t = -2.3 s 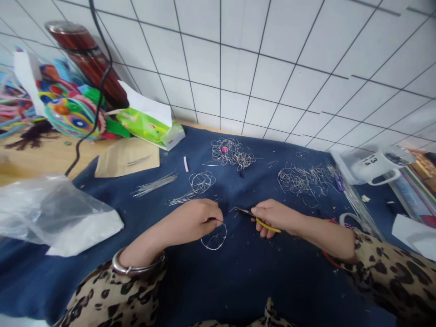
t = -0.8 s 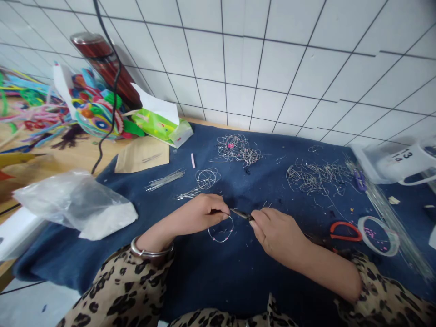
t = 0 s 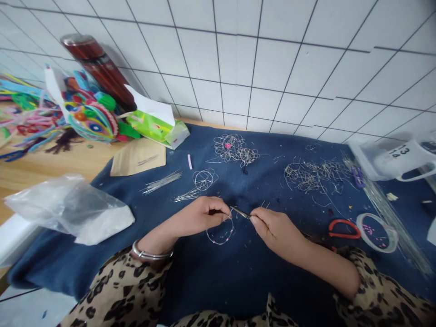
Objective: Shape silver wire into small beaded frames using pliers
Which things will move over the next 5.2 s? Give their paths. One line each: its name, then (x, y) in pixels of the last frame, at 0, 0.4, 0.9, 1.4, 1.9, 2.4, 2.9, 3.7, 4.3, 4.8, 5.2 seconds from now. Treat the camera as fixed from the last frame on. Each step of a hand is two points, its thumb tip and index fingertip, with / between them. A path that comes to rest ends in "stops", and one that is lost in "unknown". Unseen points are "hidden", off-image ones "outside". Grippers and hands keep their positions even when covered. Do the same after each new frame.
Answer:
yellow-handled pliers: (250, 217) (250, 218) (253, 217) (255, 216) (253, 217) (254, 216) (255, 214) (255, 216) (256, 216) (256, 216) (258, 213)
round beaded wire frame: (219, 229) (220, 228) (223, 225) (225, 224) (227, 225) (230, 224) (232, 222) (233, 223) (233, 223) (235, 226) (237, 227)
left hand: (225, 216)/(233, 222) (227, 215)/(232, 221) (228, 213)/(232, 217) (229, 211)/(233, 216) (228, 214)/(234, 218) (231, 214)/(235, 217) (232, 213)/(237, 214) (231, 211)/(236, 215) (231, 212)/(237, 215) (235, 214)/(239, 218) (239, 220)/(237, 226)
right hand: (255, 219)/(252, 224) (255, 220)/(250, 222) (256, 216)/(257, 229) (258, 216)/(257, 227) (257, 218)/(254, 224) (258, 216)/(258, 227) (259, 216)/(258, 225) (259, 223)/(256, 219) (260, 222)/(256, 218) (260, 219)/(256, 221) (262, 217)/(259, 216)

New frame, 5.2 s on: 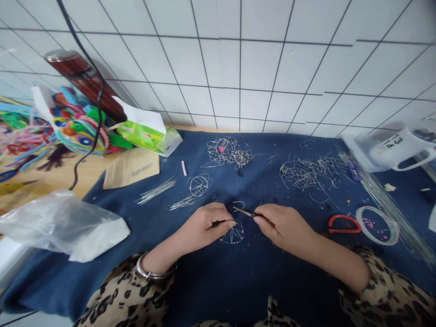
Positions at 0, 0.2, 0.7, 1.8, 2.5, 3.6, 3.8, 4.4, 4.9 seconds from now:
yellow-handled pliers: (254, 215) (255, 214) (256, 214) (259, 216) (271, 199) (272, 199) (273, 197) (274, 199) (273, 218)
round beaded wire frame: (232, 232) (229, 238) (228, 236) (230, 242) stops
short curved silver wire: (238, 203) (238, 203) (238, 203) hidden (258, 189) (250, 183) (253, 184) stops
left hand: (234, 224)/(233, 230) (234, 227)/(236, 231) (231, 225)/(235, 225) (243, 216)/(244, 202) (252, 187)/(257, 191) (245, 182)/(245, 185) (248, 183)/(249, 183) (245, 181)/(244, 182) (243, 184)/(244, 183)
right hand: (258, 219)/(255, 218) (259, 219)/(258, 216) (259, 218)/(259, 214) (266, 223)/(262, 212) (281, 205)/(276, 197) (277, 208)/(276, 194) (277, 207)/(276, 192) (276, 207)/(273, 198) (275, 212)/(267, 228)

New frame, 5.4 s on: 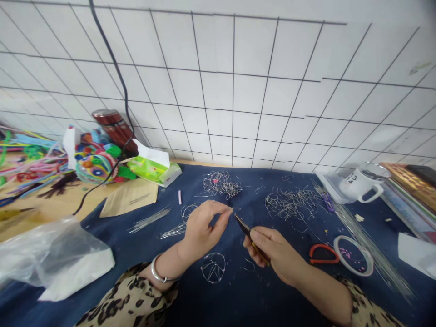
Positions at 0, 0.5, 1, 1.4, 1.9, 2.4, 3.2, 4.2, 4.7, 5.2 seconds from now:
short curved silver wire: (234, 210) (236, 211) (234, 216) (233, 219) (233, 220) (234, 220) (234, 223) (235, 225) (234, 223) (234, 218)
left hand: (227, 213)/(230, 211) (229, 215)/(232, 213) (228, 212)/(228, 212) (229, 213)/(229, 215) (229, 216)/(228, 217) (228, 217)/(228, 218) (229, 219)/(231, 222) (232, 221)/(234, 224) (229, 218)/(232, 222) (232, 214)/(230, 214)
right hand: (252, 231)/(246, 247) (251, 231)/(248, 247) (249, 237)/(250, 250) (250, 239)/(254, 252) (252, 240)/(253, 228) (252, 238)/(254, 228) (250, 240)/(255, 235) (251, 241)/(255, 241) (251, 239)/(255, 237) (251, 238)/(253, 231)

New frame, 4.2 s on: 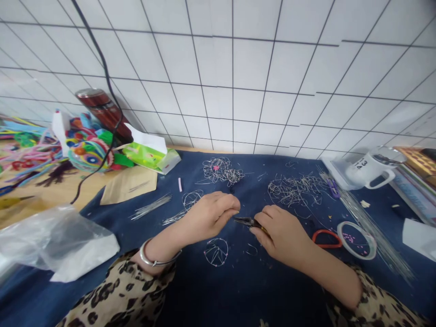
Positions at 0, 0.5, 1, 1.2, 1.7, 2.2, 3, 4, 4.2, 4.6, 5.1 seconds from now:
short curved silver wire: (238, 213) (237, 210) (236, 205) (238, 203) (237, 199) (239, 209) (235, 201) (238, 203) stops
left hand: (234, 208)/(237, 212) (231, 205)/(235, 210) (235, 201)/(233, 201) (237, 200)/(234, 195) (236, 199)/(233, 195) (236, 205)/(238, 210) (233, 196)/(232, 201) (235, 201)/(233, 206) stops
right hand: (255, 228)/(259, 227) (254, 226)/(259, 224) (255, 225)/(257, 218) (256, 222)/(260, 219) (257, 221)/(259, 212) (254, 227)/(258, 222) (256, 223)/(258, 214) stops

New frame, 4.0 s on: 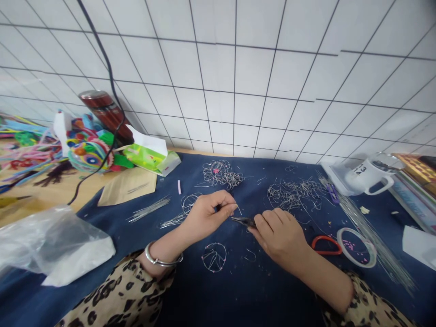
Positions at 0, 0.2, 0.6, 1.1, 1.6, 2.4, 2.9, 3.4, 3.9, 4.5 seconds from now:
yellow-handled pliers: (252, 223) (252, 223) (252, 223) (251, 223) (252, 224) (253, 225) (254, 224) (250, 223) (244, 230) (243, 230)
short curved silver wire: (237, 208) (237, 208) (237, 208) (238, 208) (238, 208) (238, 213) (239, 213) (234, 208) (220, 227) (221, 234)
left hand: (234, 205)/(232, 211) (234, 205)/(232, 210) (235, 206)/(233, 212) (234, 206)/(234, 211) (235, 206)/(234, 211) (235, 210)/(235, 213) (235, 210)/(236, 212) (232, 207)/(233, 209) (218, 225)/(220, 227) (220, 232)/(220, 236)
right hand: (253, 230)/(256, 220) (253, 230)/(256, 219) (253, 230)/(256, 219) (253, 230)/(255, 220) (254, 230)/(255, 222) (254, 231)/(258, 233) (252, 230)/(255, 233) (249, 228)/(252, 227) (244, 235)/(247, 232) (243, 235)/(247, 231)

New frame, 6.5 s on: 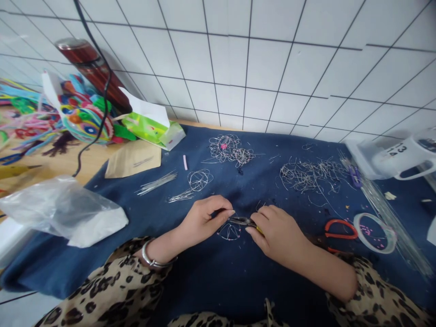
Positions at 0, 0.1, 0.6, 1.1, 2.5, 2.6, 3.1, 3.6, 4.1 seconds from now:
round beaded wire frame: (229, 229) (229, 229) (227, 230) (226, 231) (223, 224) (223, 224) (221, 225) (221, 227) (233, 221)

